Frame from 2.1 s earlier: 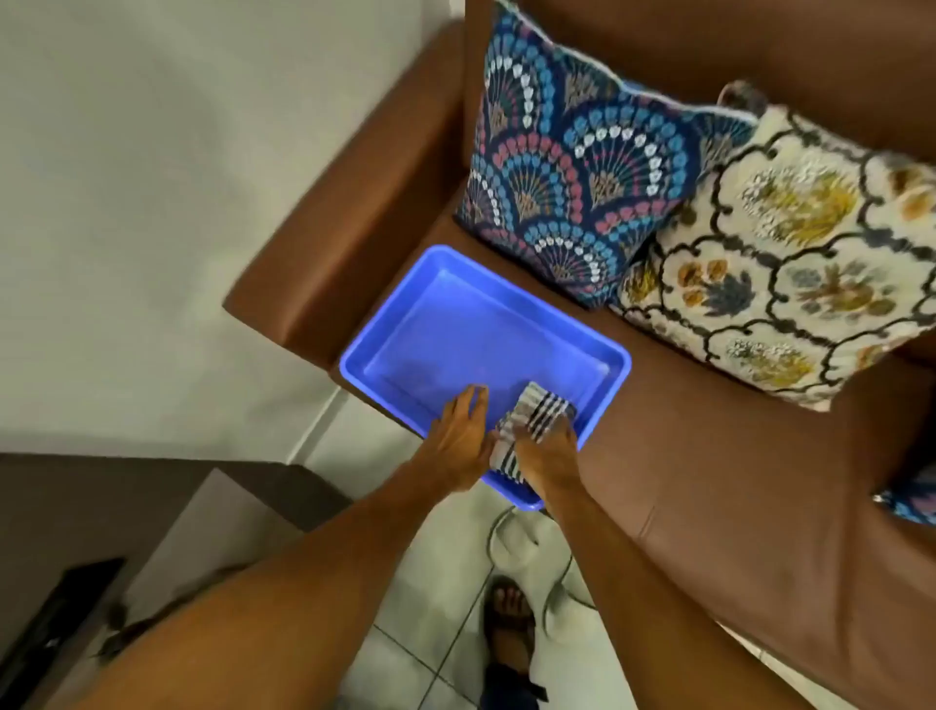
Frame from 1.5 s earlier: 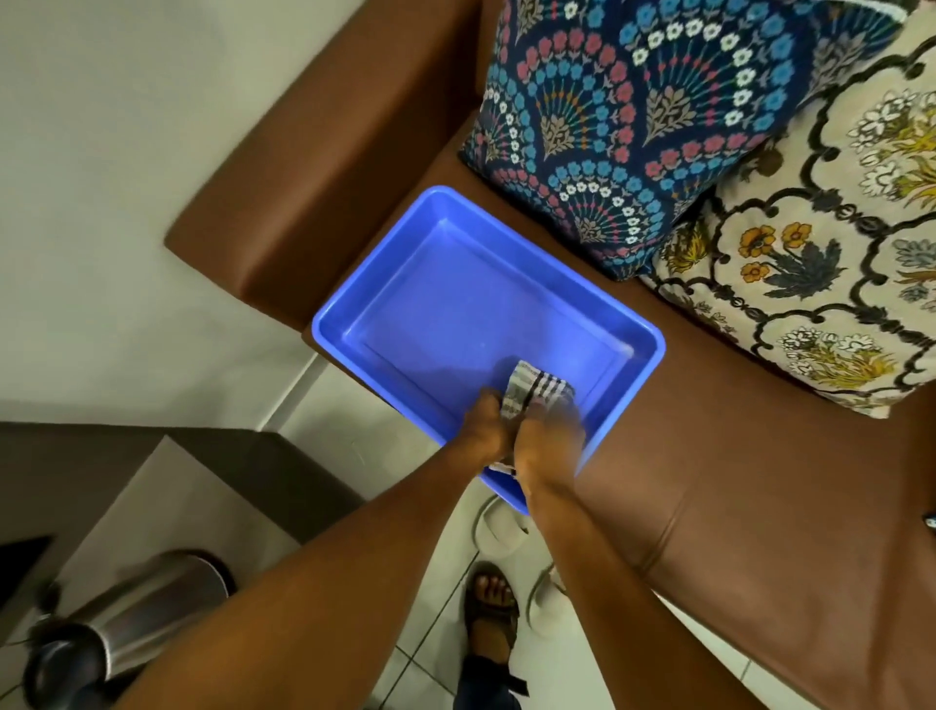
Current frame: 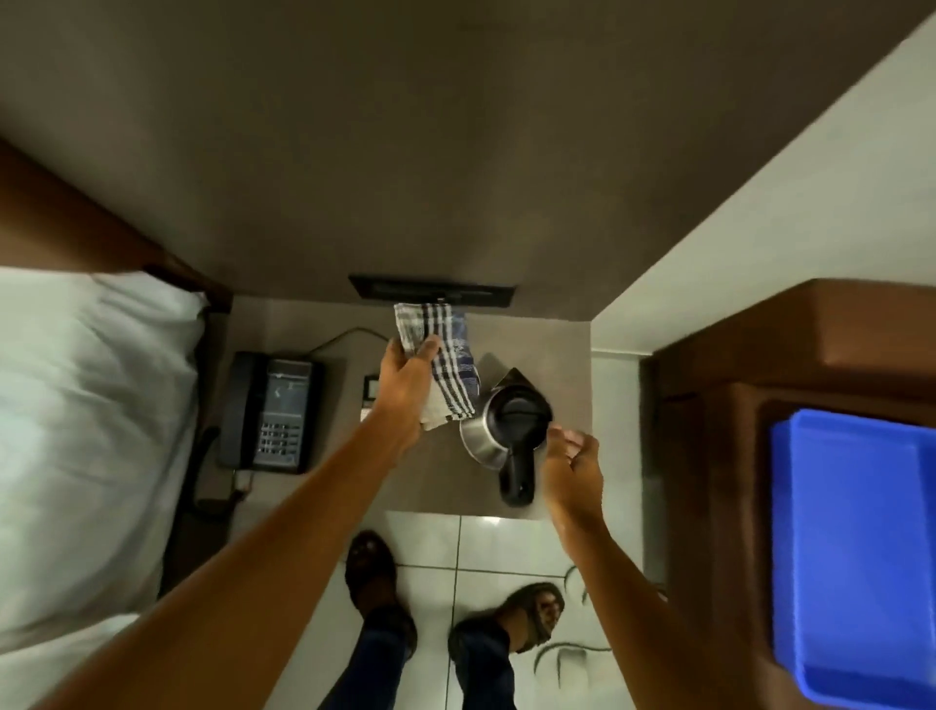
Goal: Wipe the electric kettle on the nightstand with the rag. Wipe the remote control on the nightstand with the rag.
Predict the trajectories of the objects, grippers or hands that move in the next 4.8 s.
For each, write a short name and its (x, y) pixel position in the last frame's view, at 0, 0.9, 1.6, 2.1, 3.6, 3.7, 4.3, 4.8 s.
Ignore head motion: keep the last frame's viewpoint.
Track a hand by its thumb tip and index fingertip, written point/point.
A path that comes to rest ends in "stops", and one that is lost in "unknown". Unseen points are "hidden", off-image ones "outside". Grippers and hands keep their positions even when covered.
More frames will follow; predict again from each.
striped checkered rag: (439, 362) (459, 432) (501, 397) (494, 396) (376, 445) (356, 437) (361, 382) (375, 399)
steel electric kettle with black handle: (506, 425) (516, 426) (547, 426) (552, 427) (507, 423) stops
left hand: (438, 341)/(430, 338) (459, 461)/(460, 426) (502, 416)/(513, 379) (495, 407)/(506, 374) (368, 458)/(371, 430) (353, 445)/(357, 424) (341, 400)/(356, 376) (360, 421)/(380, 393)
right hand: (554, 429)/(562, 426) (563, 432)/(539, 435) (588, 432)/(551, 438) (597, 433)/(556, 440) (556, 451)/(552, 445) (552, 471)/(563, 469) (383, 471)/(391, 421) (395, 481)/(382, 428)

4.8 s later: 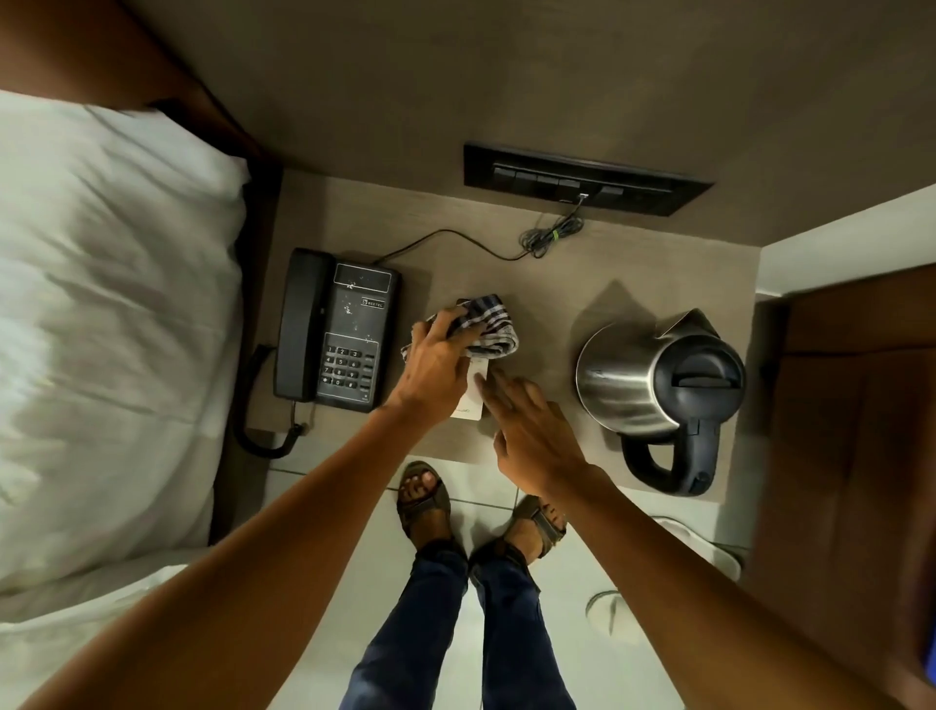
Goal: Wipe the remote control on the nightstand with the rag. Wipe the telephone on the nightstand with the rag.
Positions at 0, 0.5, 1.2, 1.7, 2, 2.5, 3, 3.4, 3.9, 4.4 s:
striped checkered rag: (475, 328) (472, 323) (467, 334) (455, 380) (469, 333) (444, 439) (357, 278) (358, 317) (353, 278) (336, 411)
left hand: (456, 356)/(482, 321) (456, 350)/(471, 314) (456, 359)/(475, 317) (440, 408)/(452, 395) (457, 363)/(476, 316) (419, 443)/(433, 422) (334, 285)/(344, 248) (349, 350)/(358, 306) (331, 303)/(339, 263) (343, 466)/(346, 401)
right hand: (495, 434)/(481, 367) (487, 439)/(487, 375) (494, 444)/(482, 381) (497, 452)/(473, 389) (491, 445)/(470, 377) (498, 447)/(481, 380) (393, 399)/(383, 325) (421, 380)/(378, 308) (426, 377)/(377, 306) (421, 383)/(378, 303)

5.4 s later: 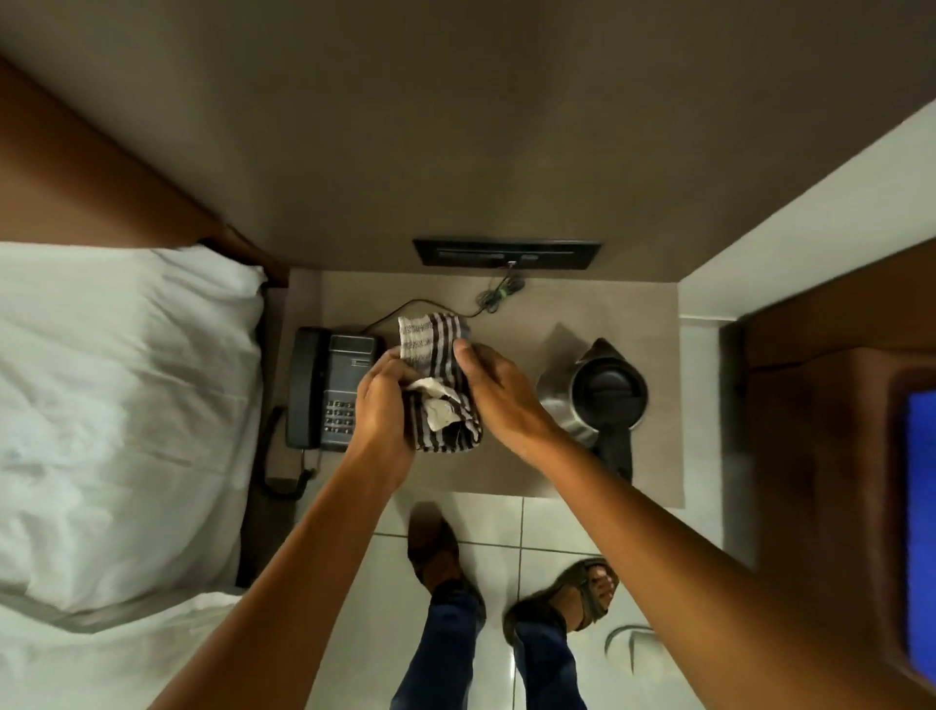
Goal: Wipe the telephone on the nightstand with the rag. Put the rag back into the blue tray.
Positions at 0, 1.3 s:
striped checkered rag: (437, 381) outside
left hand: (414, 377)/(433, 357) outside
right hand: (458, 340)/(444, 351) outside

